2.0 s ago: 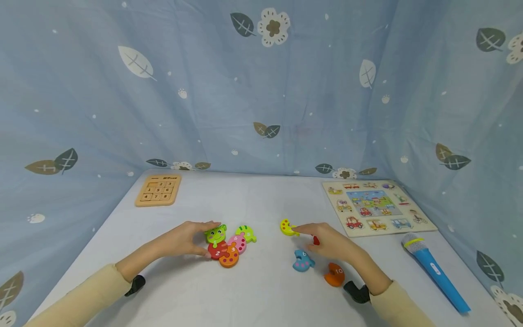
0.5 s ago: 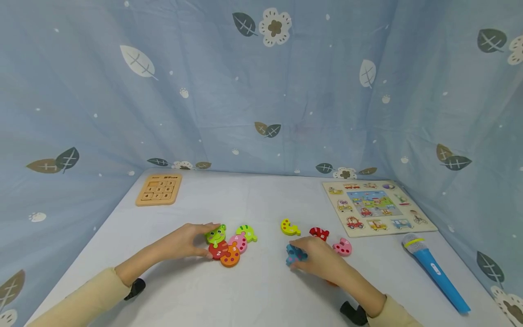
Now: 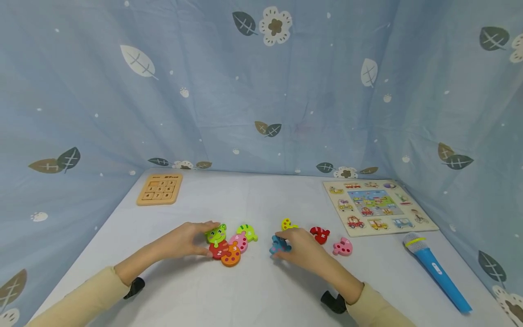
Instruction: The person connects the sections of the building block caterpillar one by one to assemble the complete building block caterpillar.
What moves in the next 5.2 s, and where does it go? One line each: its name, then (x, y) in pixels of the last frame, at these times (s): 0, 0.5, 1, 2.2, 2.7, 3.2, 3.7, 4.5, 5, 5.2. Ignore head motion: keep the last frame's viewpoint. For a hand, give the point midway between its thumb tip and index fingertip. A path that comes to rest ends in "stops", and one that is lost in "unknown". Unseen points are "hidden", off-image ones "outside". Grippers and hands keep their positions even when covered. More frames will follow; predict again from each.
blue caterpillar block: (279, 244) (268, 238) (260, 234) (256, 237) stops
right hand: (272, 249) (260, 243) (254, 239) (251, 243) (251, 244) (256, 243) (279, 242) (295, 235) stops

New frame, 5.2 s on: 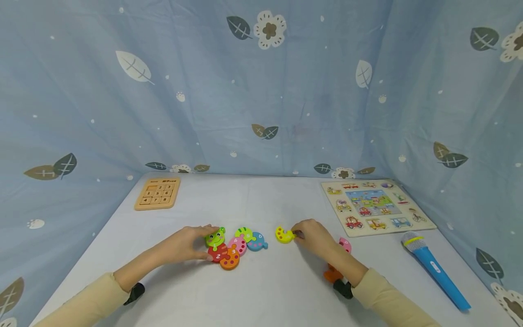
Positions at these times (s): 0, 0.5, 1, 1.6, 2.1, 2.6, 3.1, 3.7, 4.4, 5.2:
yellow caterpillar block: (284, 235) (283, 237) (283, 236) (281, 234) (279, 236) (278, 238) (277, 238) (276, 240) (269, 243) (267, 245)
right hand: (292, 239) (290, 237) (290, 235) (284, 244) (280, 239) (277, 239) (274, 241) (272, 243) (266, 247) (265, 249)

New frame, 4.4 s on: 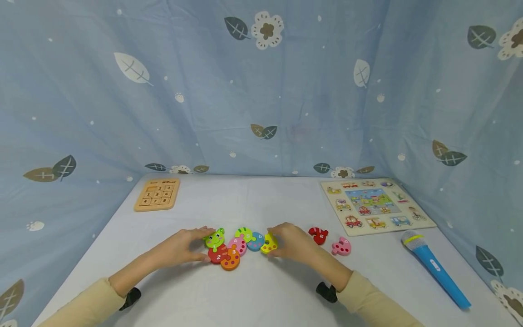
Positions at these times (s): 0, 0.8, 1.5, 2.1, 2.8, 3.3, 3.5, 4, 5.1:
red caterpillar block: (318, 235) (318, 235) (318, 235) (318, 235) (318, 234) (317, 235) (314, 236) (301, 233) (278, 230)
right hand: (266, 247) (264, 249) (271, 245) (301, 242) (317, 240) (316, 240) (312, 241) (299, 239) (275, 235)

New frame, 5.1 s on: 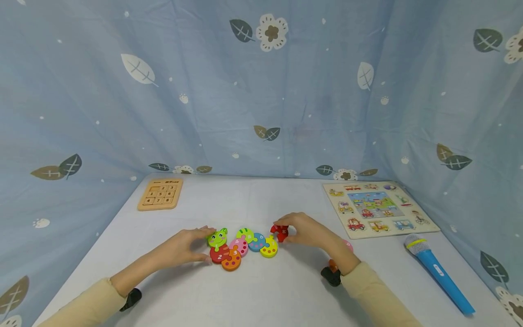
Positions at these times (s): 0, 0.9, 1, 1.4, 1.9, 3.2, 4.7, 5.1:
pink caterpillar block: (350, 245) (350, 245) (350, 245) (350, 245) (350, 245) hidden (337, 246) (320, 238)
right hand: (277, 236) (271, 238) (271, 239) (271, 238) (270, 241) (306, 238) (338, 251) (321, 240)

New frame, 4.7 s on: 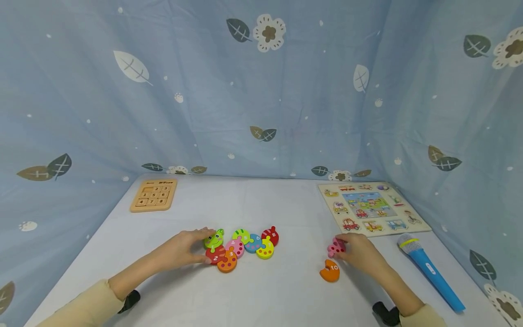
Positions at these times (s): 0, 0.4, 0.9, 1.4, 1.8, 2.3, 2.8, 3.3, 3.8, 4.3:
pink caterpillar block: (337, 247) (320, 239) (300, 234) (290, 229) (283, 226) (280, 226) (278, 227) stops
right hand: (334, 251) (317, 241) (297, 236) (287, 231) (281, 228) (276, 229) stops

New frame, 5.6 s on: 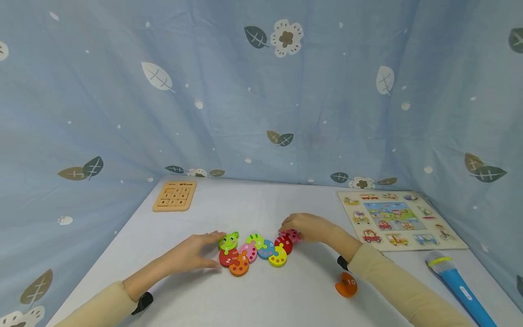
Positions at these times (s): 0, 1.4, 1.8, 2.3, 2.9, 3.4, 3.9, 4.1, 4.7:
right hand: (287, 238) (287, 239) (289, 237) (301, 245) (324, 259) (341, 277) (346, 291) (345, 290) (334, 285)

